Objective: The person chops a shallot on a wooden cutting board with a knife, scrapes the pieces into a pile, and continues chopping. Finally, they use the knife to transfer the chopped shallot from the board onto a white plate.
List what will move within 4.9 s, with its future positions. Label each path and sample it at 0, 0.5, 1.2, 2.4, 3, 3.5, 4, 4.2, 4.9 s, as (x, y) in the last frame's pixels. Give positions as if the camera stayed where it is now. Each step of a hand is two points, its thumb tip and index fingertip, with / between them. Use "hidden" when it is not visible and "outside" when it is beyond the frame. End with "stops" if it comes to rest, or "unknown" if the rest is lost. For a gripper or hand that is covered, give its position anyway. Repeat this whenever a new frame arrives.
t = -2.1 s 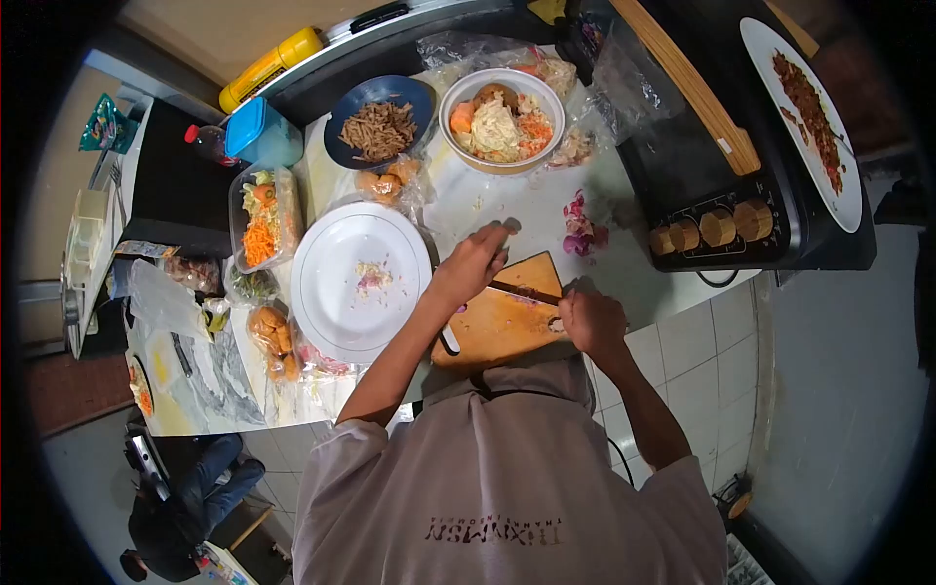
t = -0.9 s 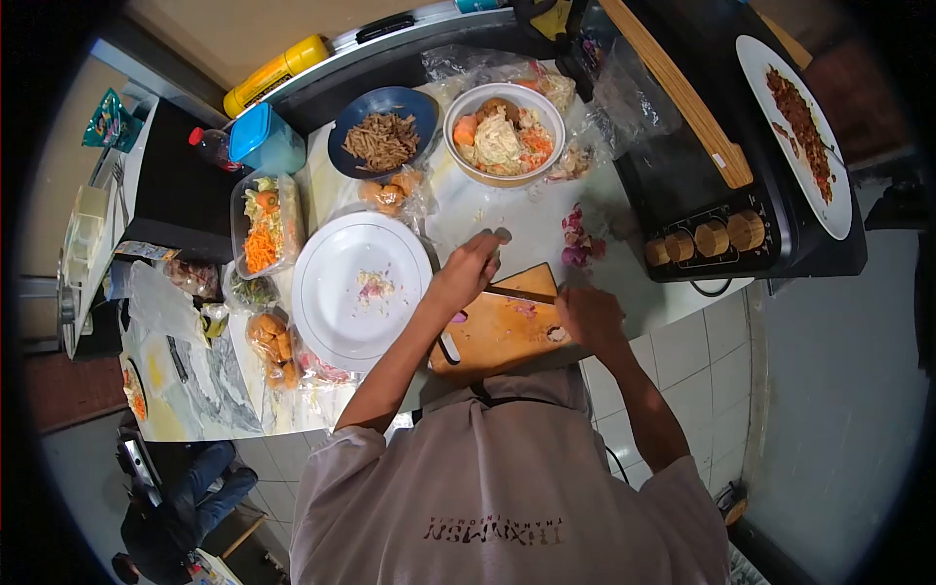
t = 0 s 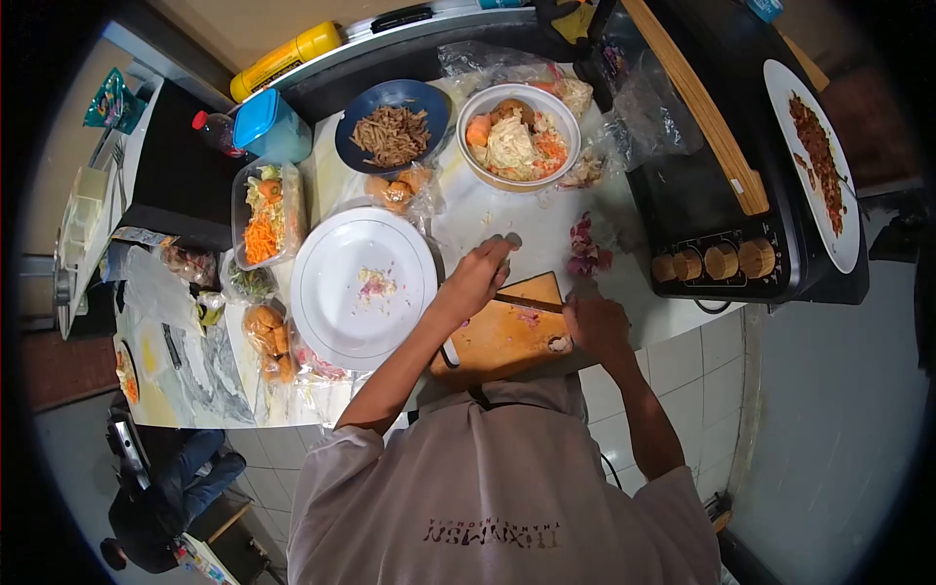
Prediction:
kitchen knife: (538, 304) (542, 310) (539, 320) (539, 310) (540, 306) (532, 313) (542, 322) stops
left hand: (499, 266)/(513, 244) (501, 273)/(518, 250) (504, 273)/(524, 250) (500, 270)/(521, 249) (501, 264)/(518, 246) (497, 267)/(515, 246) (507, 278)/(528, 260) stops
right hand: (570, 302)/(579, 312) (574, 306)/(586, 318) (564, 325)/(574, 337) (571, 312)/(580, 317) (573, 303)/(583, 312) (558, 316)/(567, 324) (573, 325)/(581, 341) (571, 331)/(579, 345) (570, 322)/(580, 336)

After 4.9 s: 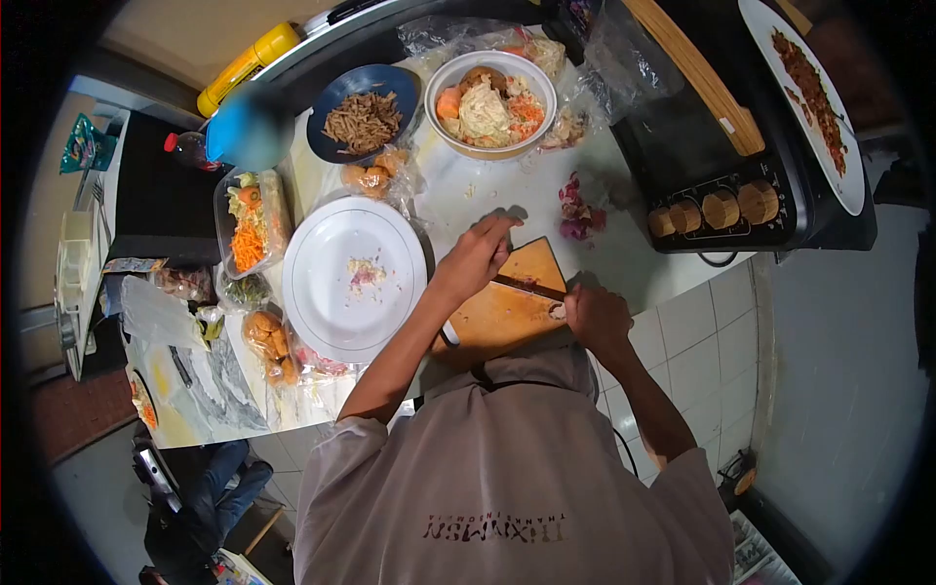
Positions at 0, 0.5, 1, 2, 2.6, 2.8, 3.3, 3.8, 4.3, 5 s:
peeled purple shallot piece: (456, 299) (456, 299) (456, 299) (493, 282) (503, 283) stops
left hand: (499, 247)/(517, 223) (493, 248)/(510, 219) (497, 226)/(501, 202) (487, 291)/(494, 277) (485, 297)/(503, 276) (485, 301)/(505, 279) stops
right hand: (569, 288)/(582, 302) (570, 277)/(582, 289) (574, 269)/(586, 285) (560, 299)/(567, 315) (551, 313)/(558, 321) (550, 313)/(555, 322) (544, 312)/(554, 326) (536, 317)/(553, 337) (540, 312)/(553, 337) (536, 323)/(559, 317)

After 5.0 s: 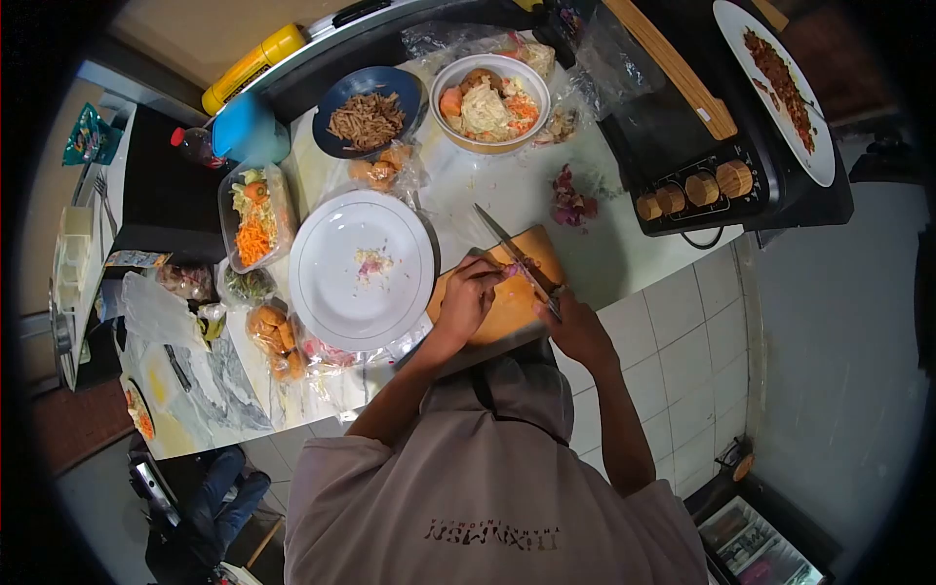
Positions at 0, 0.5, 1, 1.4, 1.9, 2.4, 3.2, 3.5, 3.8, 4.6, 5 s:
right hand: (539, 302)/(559, 298) (540, 319)/(554, 311) (548, 313)/(561, 304) (554, 312)/(563, 300) (549, 310)/(561, 310) (544, 315)/(557, 313) (551, 318)/(555, 311) (546, 308)/(556, 306) (550, 322)/(553, 307) stops

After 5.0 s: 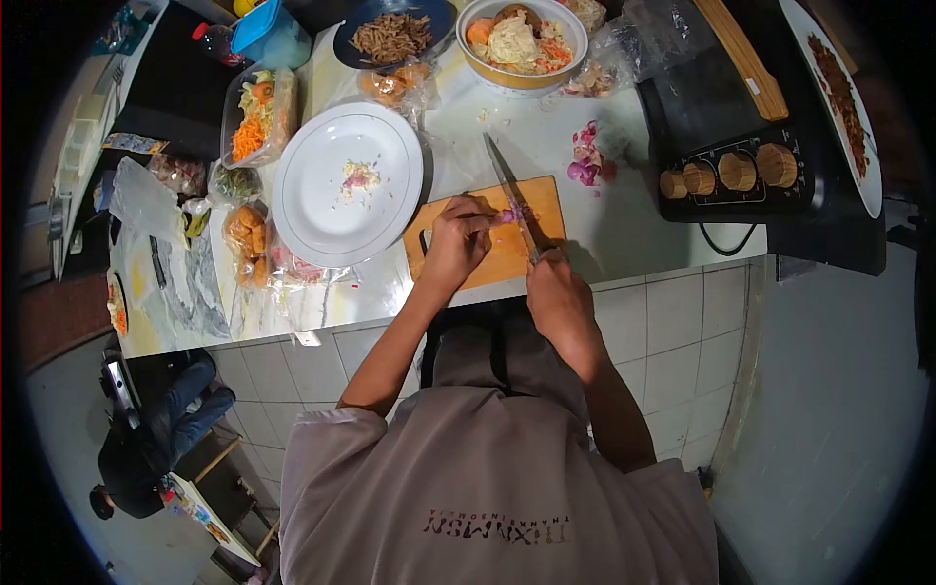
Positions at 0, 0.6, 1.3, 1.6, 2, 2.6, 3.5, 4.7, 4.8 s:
right hand: (540, 278)/(550, 263) (531, 275)/(541, 272) (529, 277)/(535, 275) (529, 265)/(541, 272) (519, 276)/(531, 270) (522, 272)/(528, 276) (521, 275)/(532, 271) (522, 258)/(542, 250) (523, 259)/(542, 250)

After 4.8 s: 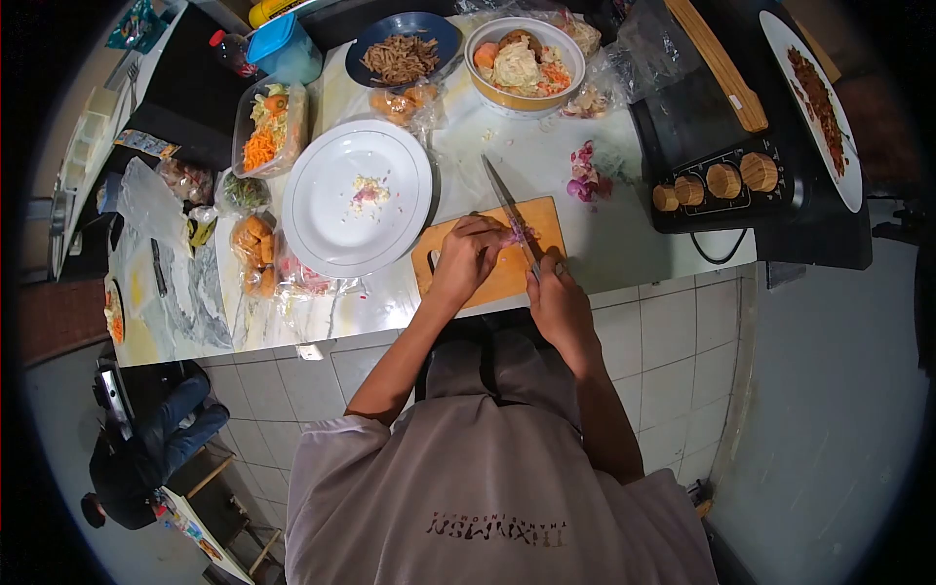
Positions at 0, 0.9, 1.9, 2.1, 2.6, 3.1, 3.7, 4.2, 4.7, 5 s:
right hand: (527, 270)/(545, 262) (529, 284)/(542, 289) stops

